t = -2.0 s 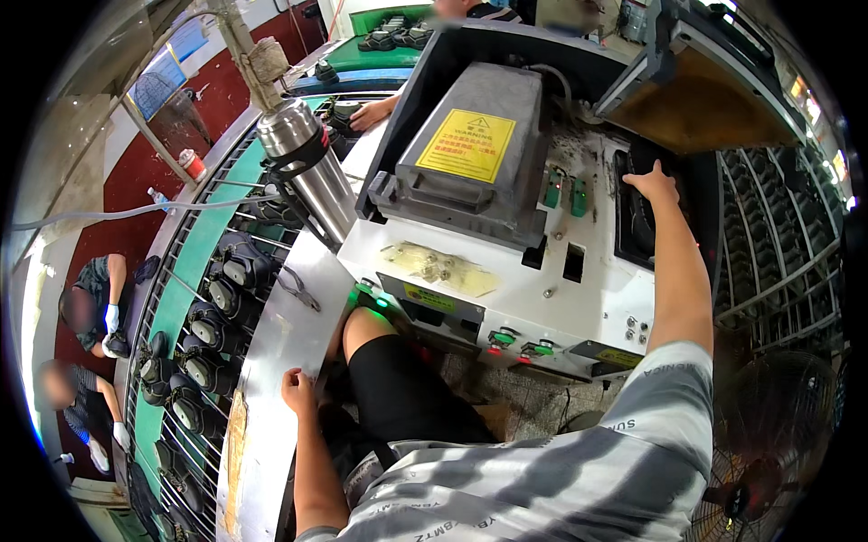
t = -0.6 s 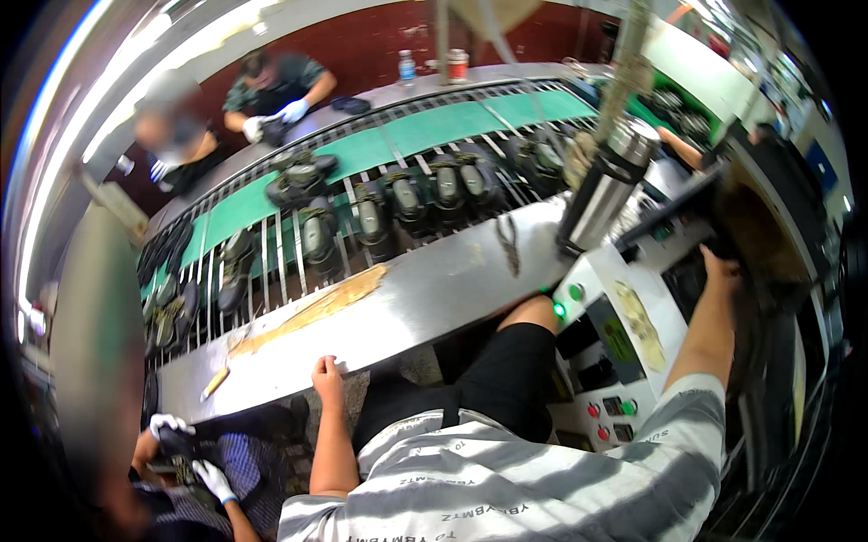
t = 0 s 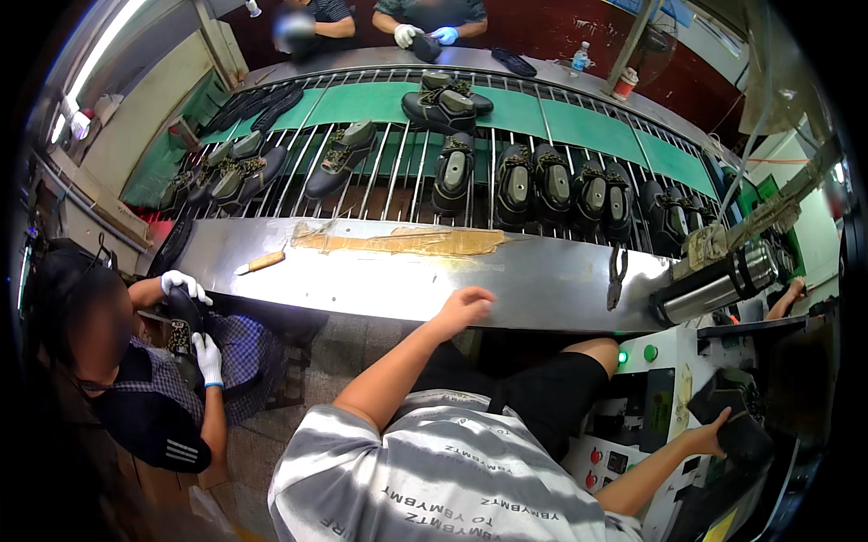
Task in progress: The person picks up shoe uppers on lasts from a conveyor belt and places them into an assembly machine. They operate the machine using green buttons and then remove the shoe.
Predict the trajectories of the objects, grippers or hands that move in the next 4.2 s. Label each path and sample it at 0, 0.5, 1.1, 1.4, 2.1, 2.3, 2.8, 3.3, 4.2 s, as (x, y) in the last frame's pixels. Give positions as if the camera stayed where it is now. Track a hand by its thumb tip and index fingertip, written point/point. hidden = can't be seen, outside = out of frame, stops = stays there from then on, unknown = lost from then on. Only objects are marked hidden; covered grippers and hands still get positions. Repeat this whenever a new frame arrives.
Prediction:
black safety shoe on a last: (732, 417) (439, 256) (403, 173) (411, 168) (407, 162) stops
black safety shoe on a last: (439, 111) (439, 111) (439, 111) (439, 111) (439, 110) (457, 95) (576, 270) (735, 404) (746, 384)
left hand: (488, 303)/(491, 301) (404, 272)/(435, 247) (410, 162)/(402, 164) (425, 140)/(393, 129) (443, 98)/(430, 108) (436, 95)/(436, 94) (520, 305)/(533, 276) (580, 333)/(586, 333) (575, 332)/(576, 316)
right hand: (731, 404)/(735, 428) (551, 343)/(553, 301) (562, 320)/(567, 308) (574, 292)/(579, 288) (569, 294)/(572, 296) (568, 293)/(571, 294) (578, 295)/(605, 269) (735, 423)/(745, 428) (682, 427)/(691, 426)

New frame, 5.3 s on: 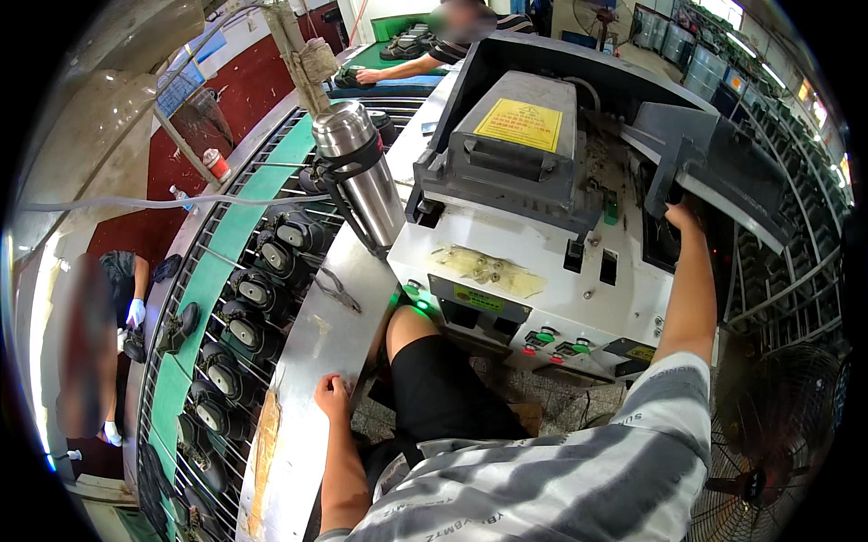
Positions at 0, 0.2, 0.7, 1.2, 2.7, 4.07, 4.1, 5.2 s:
black safety shoe on a last: (665, 228) (660, 210) (695, 262) (332, 354) (271, 512) (268, 524) stops
black safety shoe on a last: (178, 328) (178, 328) (178, 328) (178, 328) (178, 328) (166, 414) (167, 411) (250, 499)
left hand: (336, 378)/(339, 378) (330, 385)/(333, 384) (341, 383)/(341, 379) (314, 444)/(309, 402) (290, 537)/(278, 538) (154, 412)/(167, 440) (154, 412)/(168, 439) (218, 506)/(224, 485)
right hand: (662, 202)/(688, 188) (650, 206)/(682, 187) (660, 260)/(679, 256) (373, 392)/(359, 370) (362, 388)/(363, 394) (337, 370)/(339, 369) (338, 371)/(339, 370) (285, 409)/(285, 386)

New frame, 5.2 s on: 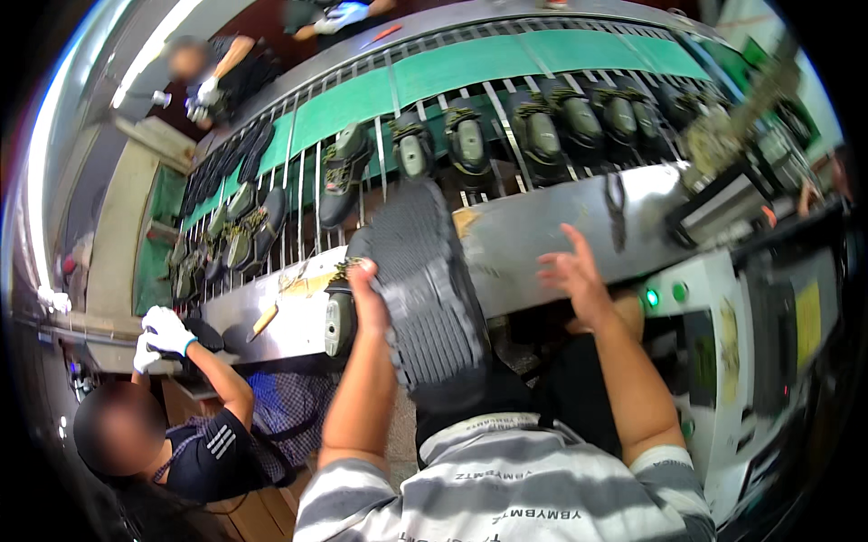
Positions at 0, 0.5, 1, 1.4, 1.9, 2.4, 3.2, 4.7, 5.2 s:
black safety shoe on a last: hidden hidden (790, 307) (790, 307) (790, 307) (790, 307) (784, 302) (416, 293) (409, 316)
black safety shoe on a last: (420, 291) (714, 439) (779, 496) (775, 451) (784, 457) (784, 457) hidden hidden hidden
left hand: (364, 261)/(387, 241) (688, 458)/(721, 389) (632, 398)/(629, 396) (637, 389)/(634, 387) (641, 439)/(644, 429) (655, 426)/(657, 425) (484, 285)/(481, 286) (435, 344)/(398, 323) (424, 360)/(387, 339)
right hand: (559, 258)/(562, 233) (646, 466)/(720, 438) unknown

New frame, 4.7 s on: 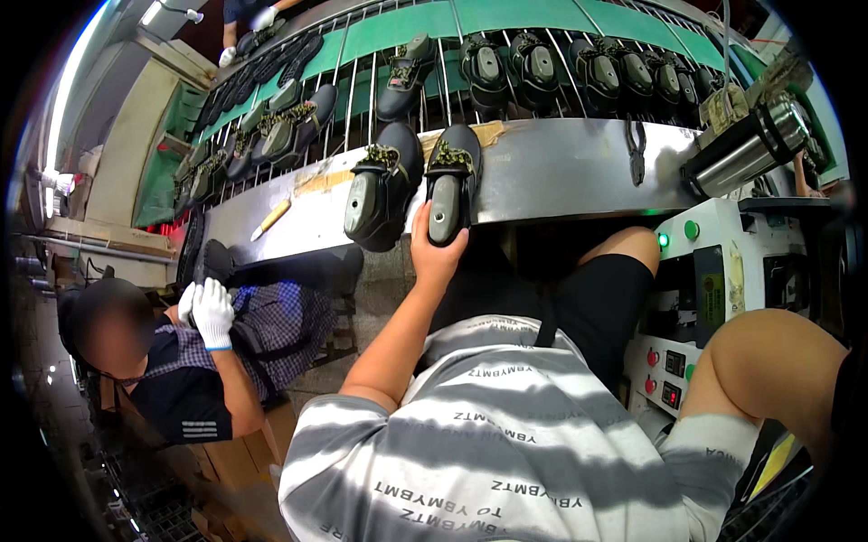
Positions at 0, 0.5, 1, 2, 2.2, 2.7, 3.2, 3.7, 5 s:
black safety shoe on a last: (450, 183) (438, 206) (442, 209) (446, 102) (446, 100) (447, 101) (448, 103) (451, 100) (395, 125)
left hand: (464, 231)/(430, 203) (449, 248)/(415, 219) (457, 266)/(412, 231) (465, 127)/(424, 111) (465, 126)/(424, 113) unknown

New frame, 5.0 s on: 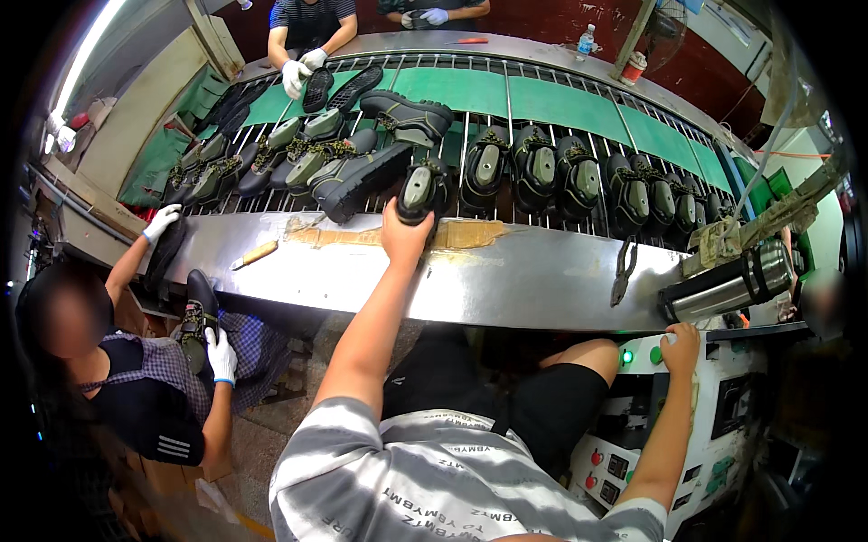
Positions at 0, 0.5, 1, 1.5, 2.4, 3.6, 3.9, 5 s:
black safety shoe on a last: (422, 190) (432, 161) stops
black safety shoe on a last: hidden hidden hidden hidden hidden hidden (715, 528) outside
black safety shoe on a last: (362, 182) (362, 182) (361, 176) (363, 183) (710, 372) (747, 398) (746, 397) hidden
left hand: (431, 214)/(395, 199) (440, 186)/(407, 174) (376, 198)/(385, 178) (374, 179)/(370, 152) (589, 286)/(589, 287) (521, 293)/(523, 291) (632, 340)/(629, 342) (534, 388)/(543, 380)
right hand: (669, 338)/(671, 333) (666, 339)/(669, 334) (666, 337)/(668, 334) (661, 331)/(665, 329) (714, 411)/(720, 366) (739, 402)/(751, 410) (704, 509)/(720, 514) outside

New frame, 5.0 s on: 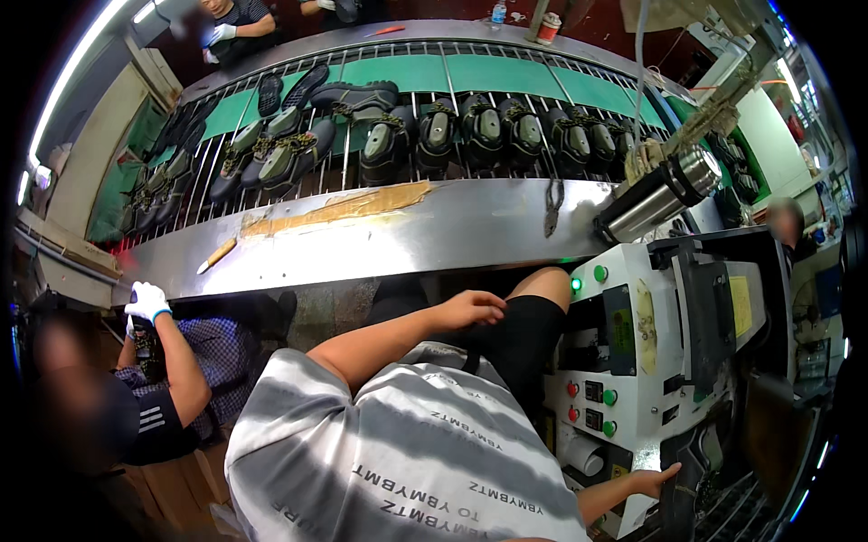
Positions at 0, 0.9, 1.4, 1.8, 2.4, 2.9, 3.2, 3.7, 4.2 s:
black safety shoe on a last: (689, 474) (311, 226) (319, 240) (299, 203) (354, 141) (357, 134) stops
black safety shoe on a last: (355, 99) (355, 99) (361, 98) (403, 35) (661, 272) (547, 241) (560, 310) (689, 460) (693, 437)
left hand: (495, 312)/(503, 307) (316, 267)/(289, 253) (331, 297)/(295, 278) (288, 232)/(280, 225) (365, 172)/(345, 156) (486, 317)/(507, 268) (508, 343)/(534, 321) (532, 351)/(533, 349) (540, 350)/(540, 348)
right hand: (681, 463)/(683, 470) (374, 136)/(376, 116) (335, 106)/(338, 81) (411, 18)/(424, 8) (735, 304)/(705, 258) (581, 245)/(610, 230) (569, 353)/(587, 314) (690, 467)/(705, 477) (705, 430)/(717, 447)

